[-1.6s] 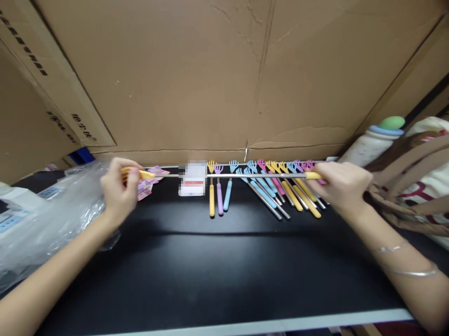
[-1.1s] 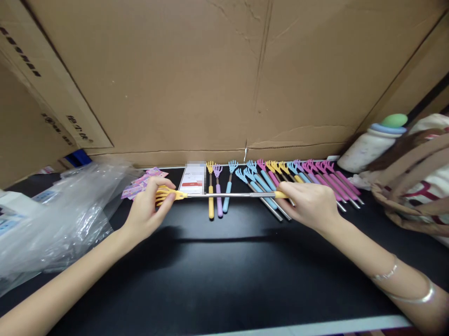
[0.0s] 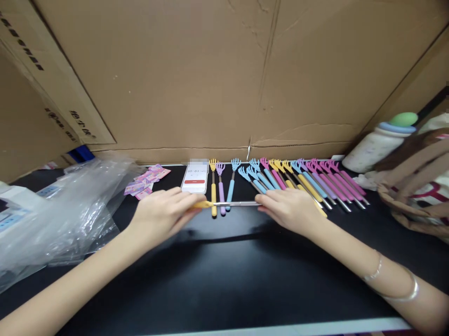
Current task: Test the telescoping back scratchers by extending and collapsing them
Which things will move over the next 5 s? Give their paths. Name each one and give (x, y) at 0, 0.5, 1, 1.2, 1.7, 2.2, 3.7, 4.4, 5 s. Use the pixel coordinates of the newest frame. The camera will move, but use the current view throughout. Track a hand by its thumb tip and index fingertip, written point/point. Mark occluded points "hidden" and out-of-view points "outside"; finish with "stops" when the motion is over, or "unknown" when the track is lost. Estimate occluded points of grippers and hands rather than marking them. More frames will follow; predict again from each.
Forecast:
yellow telescoping back scratcher: (239, 203) (235, 161) (243, 155) (243, 153) (241, 155) (228, 160) (230, 166) (230, 188) (233, 214)
left hand: (199, 208)/(202, 200) (137, 164)/(133, 160) (118, 158)/(107, 159) (118, 159)/(106, 160) (105, 155)/(110, 153) (88, 142)/(94, 145) (107, 156)/(99, 151) (157, 178)/(152, 174) (188, 207)/(192, 208)
right hand: (259, 205)/(262, 202) (326, 160)/(329, 158) (368, 154)/(379, 156) (369, 150)/(379, 153) (367, 142)/(375, 149) (368, 166)/(369, 160) (389, 142)/(376, 161) (325, 175)/(308, 192) (290, 204)/(284, 218)

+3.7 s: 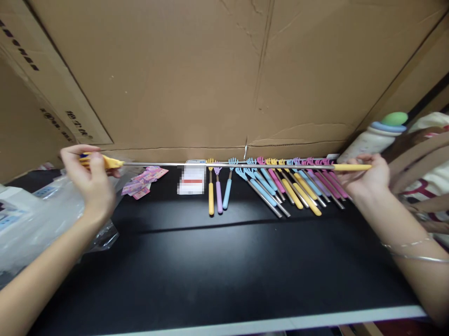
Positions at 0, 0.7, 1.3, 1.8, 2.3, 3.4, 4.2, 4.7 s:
yellow telescoping back scratcher: (226, 165) (226, 187) (228, 211) (232, 218) (231, 223) (233, 159) (235, 156) (228, 149)
left hand: (103, 156)/(95, 150) (153, 178)/(149, 173) (185, 205)/(189, 207) (197, 219)/(202, 213) (202, 220)/(204, 220) (123, 164)/(125, 164) (107, 159)/(106, 155) (101, 151)/(91, 141)
right hand: (378, 141)/(366, 159) (317, 173)/(301, 190) (284, 201)/(278, 215) (259, 224)/(262, 215) (253, 224)/(241, 218) (338, 152)/(337, 150) (353, 152)/(355, 150) (345, 154)/(344, 149)

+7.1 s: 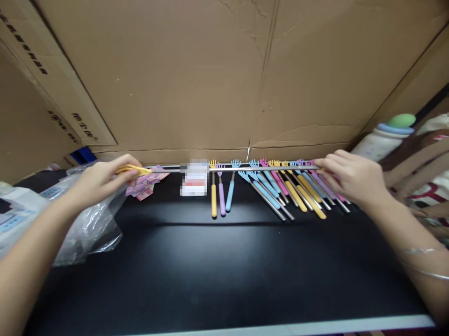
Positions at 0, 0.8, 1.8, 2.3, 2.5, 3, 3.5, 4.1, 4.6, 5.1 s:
yellow telescoping back scratcher: (232, 169) (233, 181) (228, 183) (227, 175) (226, 174) (229, 183) (241, 197) (240, 202) (229, 201) (222, 207)
left hand: (140, 173)/(139, 173) (115, 182)/(113, 177) (111, 186)/(115, 182) (116, 167)/(117, 168) (114, 165)/(117, 165) (153, 174)/(156, 175) (186, 198)/(189, 199) (193, 205)/(198, 206) (191, 203)/(191, 194) (190, 196)/(185, 190)
right hand: (316, 170)/(314, 166) (337, 185)/(336, 181) (361, 179)/(365, 172) (353, 172)/(354, 174) (350, 171)/(351, 173) (322, 173)/(328, 179) (301, 187)/(305, 192) (277, 200)/(281, 198) (262, 203)/(264, 200) (253, 219)/(245, 209)

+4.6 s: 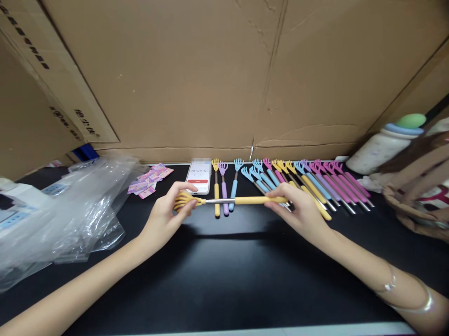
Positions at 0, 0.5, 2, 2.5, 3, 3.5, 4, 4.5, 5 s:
yellow telescoping back scratcher: (233, 201) (226, 207) (249, 186) (251, 190) (249, 194) (245, 189) stops
left hand: (195, 202)/(194, 194) (194, 195)/(189, 189) (236, 213)/(243, 194) (230, 211)/(237, 198) (231, 212)/(236, 197) (232, 212)/(237, 197) (234, 212)/(239, 195) (238, 219)/(234, 219) (245, 233)/(248, 236)
right hand: (268, 203)/(269, 201) (258, 219)/(249, 209) (252, 205)/(249, 186) (257, 203)/(250, 199) (254, 204)/(247, 200) (248, 195)/(244, 191) (241, 194)/(242, 194) (229, 241)/(234, 244) (224, 274)/(226, 277)

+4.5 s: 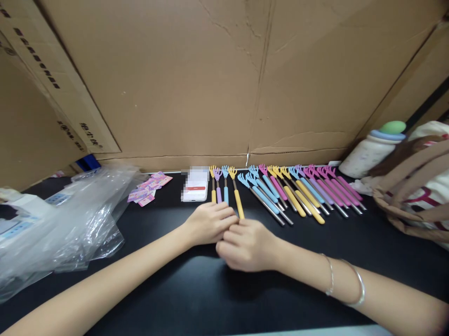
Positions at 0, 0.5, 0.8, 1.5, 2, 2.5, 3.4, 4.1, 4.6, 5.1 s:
left hand: (233, 224)/(230, 224) (241, 238)/(244, 241) stops
right hand: (224, 246)/(229, 248) (220, 279)/(222, 282) (220, 279)/(223, 279) (218, 278)/(214, 280) stops

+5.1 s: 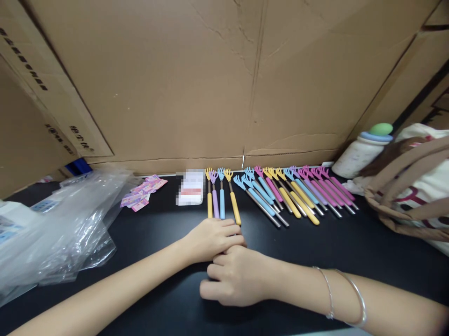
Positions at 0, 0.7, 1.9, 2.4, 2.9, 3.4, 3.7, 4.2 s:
blue-clawed back scratcher with metal shaft: (256, 201) (256, 201) (252, 204) (251, 196) (251, 201) (260, 194) (279, 183) (267, 201)
blue handle sleeve: hidden hidden (238, 247) (239, 238) (245, 222) (240, 205) (226, 214) (216, 229)
left hand: (238, 243)/(241, 246) (235, 240)/(239, 242) (236, 241)/(243, 243) (235, 233)/(244, 237) (247, 232)/(243, 237) (236, 225)/(241, 213) (220, 225)/(224, 228) (214, 236)/(217, 238)
right hand: (215, 282)/(213, 287) (231, 218)/(234, 220) (252, 203)/(248, 194) (241, 188)/(239, 192) (244, 188)/(242, 196) (253, 173)/(245, 181) (275, 163)/(269, 178) (267, 180)/(265, 197)

